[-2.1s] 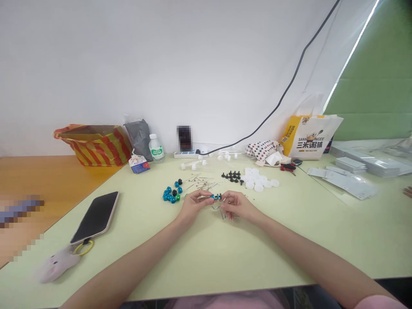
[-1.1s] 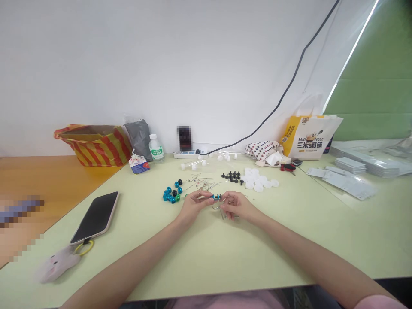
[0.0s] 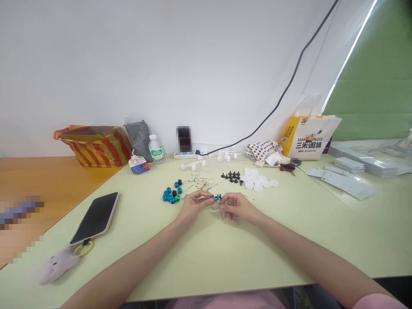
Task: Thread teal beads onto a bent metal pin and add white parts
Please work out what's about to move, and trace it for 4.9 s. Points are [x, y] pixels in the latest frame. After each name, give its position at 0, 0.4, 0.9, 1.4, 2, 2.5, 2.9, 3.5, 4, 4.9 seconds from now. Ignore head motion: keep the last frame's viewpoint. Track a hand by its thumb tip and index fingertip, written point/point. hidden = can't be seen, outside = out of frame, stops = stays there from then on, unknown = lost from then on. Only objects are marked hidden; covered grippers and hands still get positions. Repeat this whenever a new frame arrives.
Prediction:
right hand: [221, 207]/[221, 206] [223, 203]/[221, 196] [222, 205]/[221, 204] [223, 204]/[221, 196] [222, 206]/[222, 205] [222, 206]/[221, 200] stops

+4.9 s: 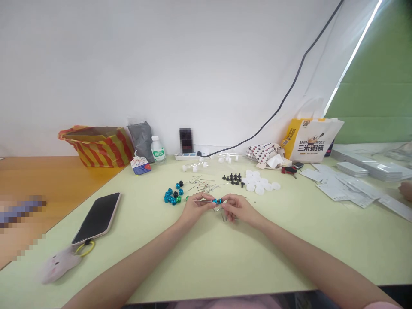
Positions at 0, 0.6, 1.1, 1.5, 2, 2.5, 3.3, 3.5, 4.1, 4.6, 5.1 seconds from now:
metal pin with teal bead and black fitting: [218, 201] [193, 181] [218, 204] [219, 204] [218, 204] [219, 204] [216, 207] [219, 207] [224, 201] stops
left hand: [216, 205]/[213, 202] [191, 180]/[188, 179] [216, 204]/[212, 203] [218, 205]/[214, 204] [217, 206]/[214, 204] [218, 206]/[214, 204] [221, 209]/[221, 209] [225, 211]/[223, 211] [209, 179]/[210, 175] [204, 174]/[209, 169] [206, 173]/[210, 169]
right hand: [223, 205]/[221, 204] [225, 200]/[223, 199] [223, 209]/[224, 204] [223, 209]/[224, 205] [222, 210]/[223, 206] [224, 209]/[225, 201] [221, 211]/[218, 192] [226, 201]/[219, 200] [238, 188]/[230, 192] stops

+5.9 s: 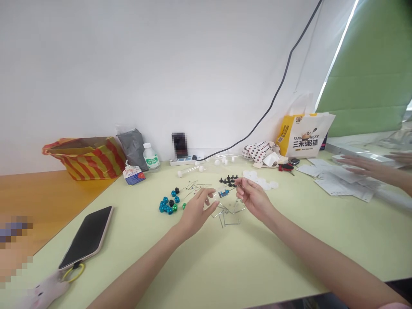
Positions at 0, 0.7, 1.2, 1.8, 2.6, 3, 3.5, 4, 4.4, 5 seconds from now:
metal pin with teal bead and black fitting: [224, 193] [207, 203] [209, 213] [200, 208] [200, 208] [201, 208] [206, 210] stops
clear plastic tube: [210, 199] [213, 199] [216, 210] [206, 200] [208, 202] [207, 202] [215, 207] stops
thin white-sleeved pin: hidden hidden hidden hidden [229, 207] [233, 200] [227, 205] [224, 202] [221, 201] [220, 201]
left hand: [216, 202]/[216, 194] [214, 204]/[214, 195] [219, 213]/[221, 202] [209, 205]/[210, 195] [209, 207]/[211, 197] [210, 207]/[212, 197] [215, 212]/[219, 203] stops
right hand: [243, 179]/[237, 182] [233, 190]/[224, 193] [229, 196]/[216, 204] [232, 213]/[227, 211] [240, 215]/[230, 210] [238, 194]/[237, 193] [235, 202]/[235, 195] [231, 203]/[236, 195] [244, 188]/[246, 187] [254, 191]/[253, 188]

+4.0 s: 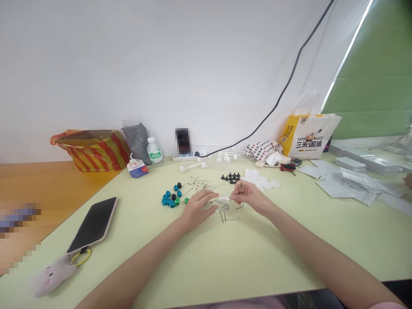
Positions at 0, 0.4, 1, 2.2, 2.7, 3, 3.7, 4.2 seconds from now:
white plastic cap: hidden hidden [255, 184] [242, 185] [231, 193] [231, 195] stops
right hand: [233, 199]/[238, 191] [246, 186]/[247, 184] [256, 189]/[255, 187] [237, 187]/[238, 184] [231, 199]/[238, 195] [230, 203]/[229, 192] [229, 207]/[224, 195] [228, 206]/[225, 195]

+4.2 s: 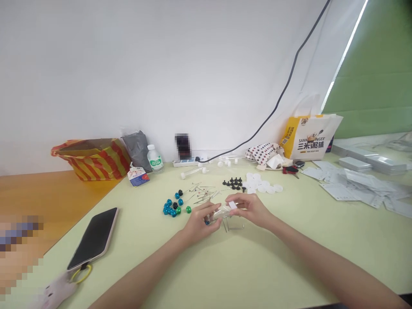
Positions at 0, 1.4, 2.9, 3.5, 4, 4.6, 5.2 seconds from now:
metal pin with teal bead and black fitting: [207, 221] hidden [160, 188] stops
clear plastic tube: [219, 214] hidden [156, 181] stops
white plastic cap: [232, 205] [203, 169] [150, 170] stops
black bead: [180, 192] hidden [178, 192] [180, 189] [191, 190] [207, 202] [214, 207]
bent metal pin: hidden hidden hidden hidden [205, 196] [206, 188] [223, 201]
left hand: [219, 219]/[223, 205] [199, 191]/[196, 181] [182, 192]/[181, 190] [181, 186]/[181, 187] [194, 185]/[192, 185] [213, 199]/[210, 198] [219, 210]/[216, 205]
right hand: [231, 214]/[227, 203] [243, 186]/[241, 179] [244, 196]/[241, 195] [237, 202]/[235, 202] [209, 199]/[206, 194] [212, 197]/[212, 195] [230, 198]/[229, 199]

